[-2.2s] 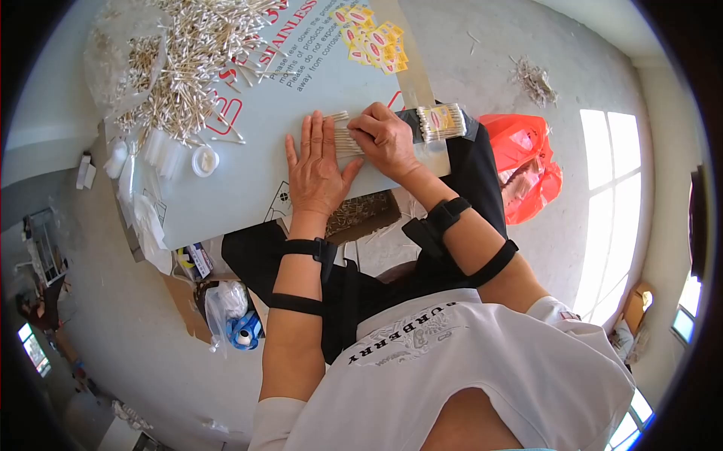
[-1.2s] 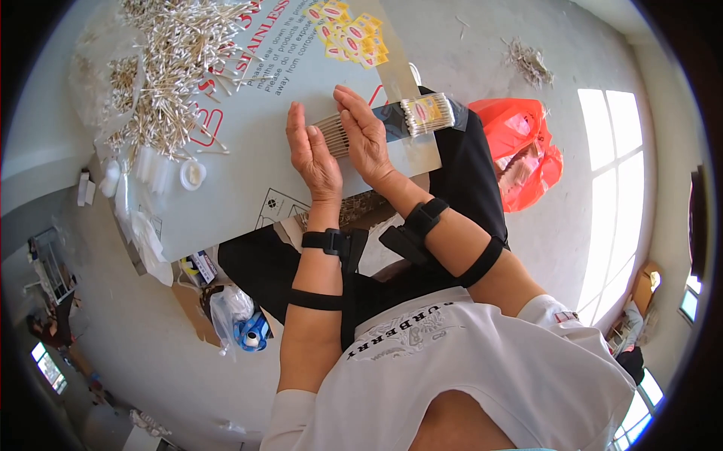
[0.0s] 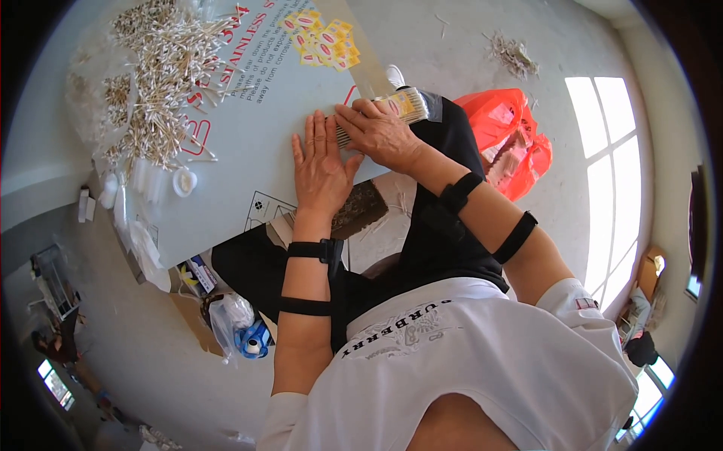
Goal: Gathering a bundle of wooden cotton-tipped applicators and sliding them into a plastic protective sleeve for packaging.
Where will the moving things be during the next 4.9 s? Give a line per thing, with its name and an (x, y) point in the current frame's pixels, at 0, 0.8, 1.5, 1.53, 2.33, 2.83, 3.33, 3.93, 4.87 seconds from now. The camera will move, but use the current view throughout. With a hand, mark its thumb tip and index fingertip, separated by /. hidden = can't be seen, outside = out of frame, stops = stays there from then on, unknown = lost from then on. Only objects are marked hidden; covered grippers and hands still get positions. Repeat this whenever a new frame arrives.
right hand: (352, 148)/(336, 117) (357, 140)/(348, 125) (354, 120)/(361, 117) (357, 119)/(364, 116) (369, 124)/(371, 121) (367, 120)/(370, 118) (373, 124)/(378, 122) (359, 146)/(346, 118) (391, 111)/(385, 87)

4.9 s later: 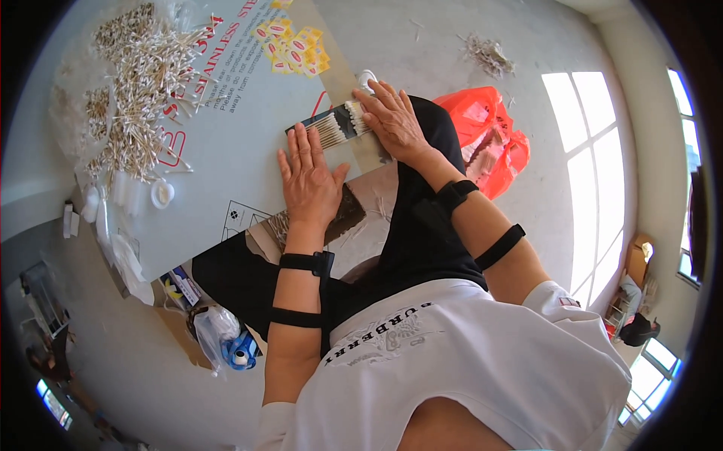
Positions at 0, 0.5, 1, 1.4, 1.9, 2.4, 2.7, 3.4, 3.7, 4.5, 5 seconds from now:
bundle of wooden cotton swabs: (325, 132) (334, 127) (342, 123) (343, 121) (343, 121) (337, 122) (337, 124) (341, 122) (339, 123) (348, 122) hidden
clear plastic swab sleeve with yellow label: (366, 115) (367, 114) (368, 115) (370, 113) (371, 113) (374, 110) (375, 108) (381, 103) (378, 103) (390, 89) (383, 93)
right hand: (362, 115)/(356, 91) (364, 116)/(355, 94) (365, 116)/(354, 94) (365, 116)/(354, 96) (365, 117)/(354, 96) (395, 82)/(371, 90) (383, 87)/(371, 101) (383, 88)/(360, 102) stops

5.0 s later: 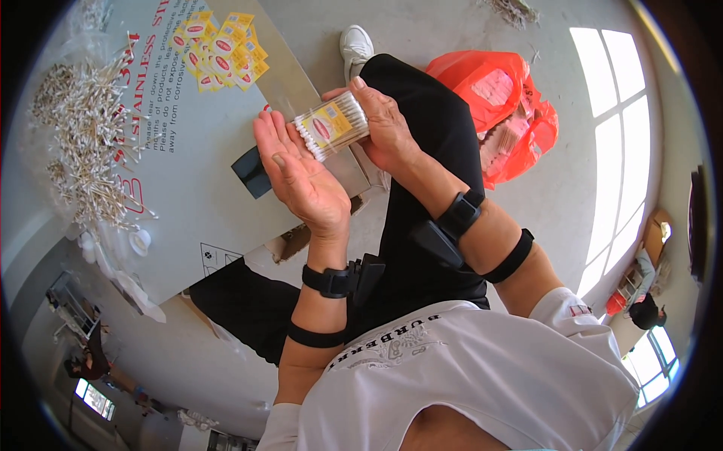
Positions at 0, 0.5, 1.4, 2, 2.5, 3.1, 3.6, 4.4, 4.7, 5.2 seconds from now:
right hand: (358, 73)/(325, 98) (353, 76)/(323, 100) (381, 68)/(345, 84) (357, 108)/(364, 89) (361, 115)/(365, 66) (369, 126)/(326, 98) (355, 137)/(319, 106) (349, 142)/(314, 110) stops

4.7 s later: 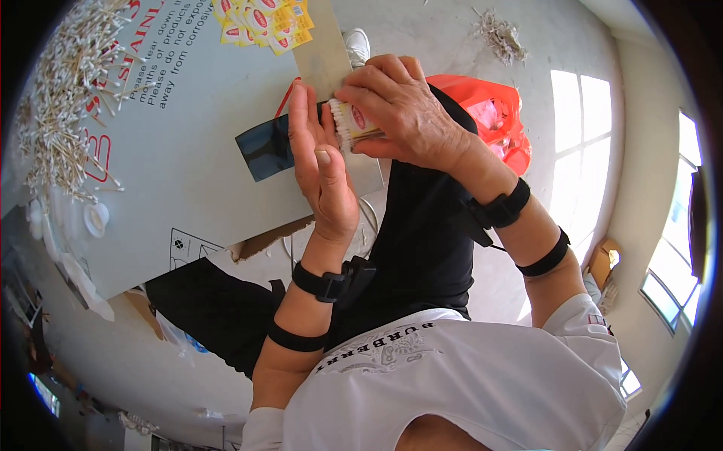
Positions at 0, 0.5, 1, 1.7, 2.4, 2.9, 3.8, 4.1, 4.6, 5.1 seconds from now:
clear plastic swab sleeve with yellow label: (359, 118) (359, 119) (361, 120) (360, 119) (383, 107) (385, 107) (363, 112) stops
left hand: (324, 147)/(301, 82) (340, 143)/(310, 83) (309, 154)/(291, 96) (345, 153)/(301, 84) (414, 171)/(380, 100) (387, 154)/(373, 90) (385, 111)/(376, 99) (379, 116)/(373, 101) (368, 127)/(368, 106) (329, 99)/(308, 59)
right hand: (364, 146)/(340, 94) (362, 143)/(340, 98) (369, 142)/(343, 92) (362, 146)/(339, 96) (439, 92)/(393, 86) (391, 110)/(376, 96) (367, 114)/(367, 125) (404, 99)/(383, 106) (387, 82)/(379, 89) (387, 84)/(379, 92)

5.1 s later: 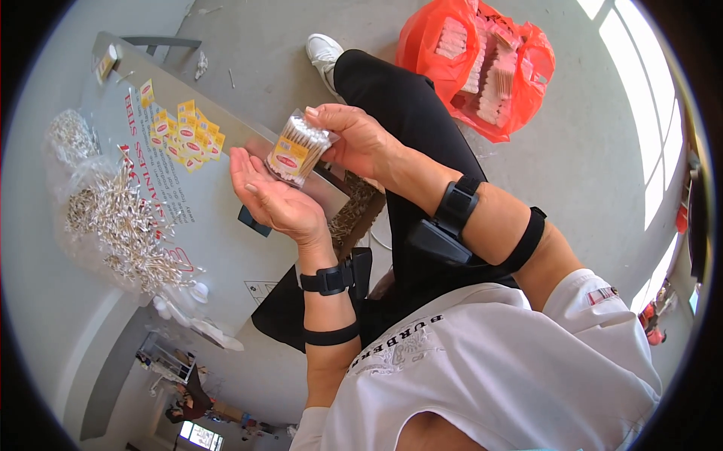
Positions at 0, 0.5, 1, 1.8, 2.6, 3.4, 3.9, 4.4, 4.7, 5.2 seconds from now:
right hand: (307, 109)/(308, 118) (316, 113)/(312, 117) (322, 106)/(314, 120) (269, 123)/(243, 112) (285, 100)/(257, 99) (303, 64)/(266, 83) (311, 159)/(316, 146) (308, 150)/(310, 143) (312, 143)/(313, 139) (303, 165)/(312, 139)

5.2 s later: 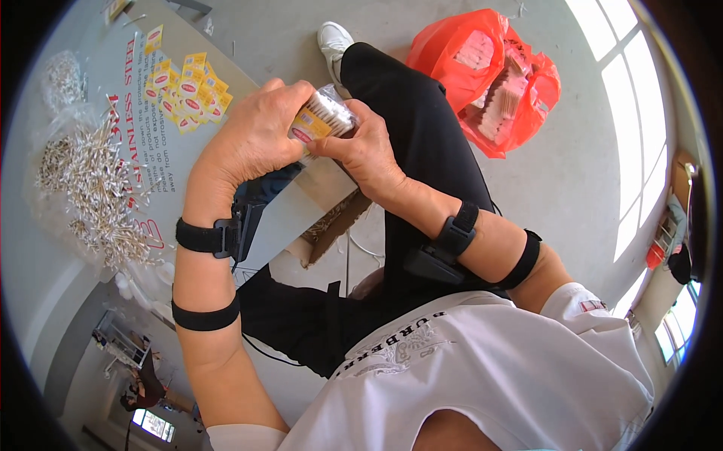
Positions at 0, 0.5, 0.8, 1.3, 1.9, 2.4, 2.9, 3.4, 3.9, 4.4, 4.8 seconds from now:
left hand: (290, 137)/(303, 104) (287, 134)/(299, 104) (290, 133)/(299, 100) (304, 169)/(297, 143) (303, 166)/(294, 141) (291, 143)/(284, 139) (290, 138)/(287, 136) (299, 135)/(287, 121) (298, 133)/(280, 123) (290, 137)/(280, 125) (362, 160)/(298, 120)
right hand: (308, 146)/(321, 121) (312, 139)/(319, 116) (318, 117)/(318, 111) (312, 111)/(312, 112) (312, 127)/(311, 110) (321, 124)/(315, 110) (322, 124)/(316, 114) (312, 126)/(320, 116) (308, 128)/(315, 112) (307, 127)/(314, 112) (364, 65)/(321, 96)

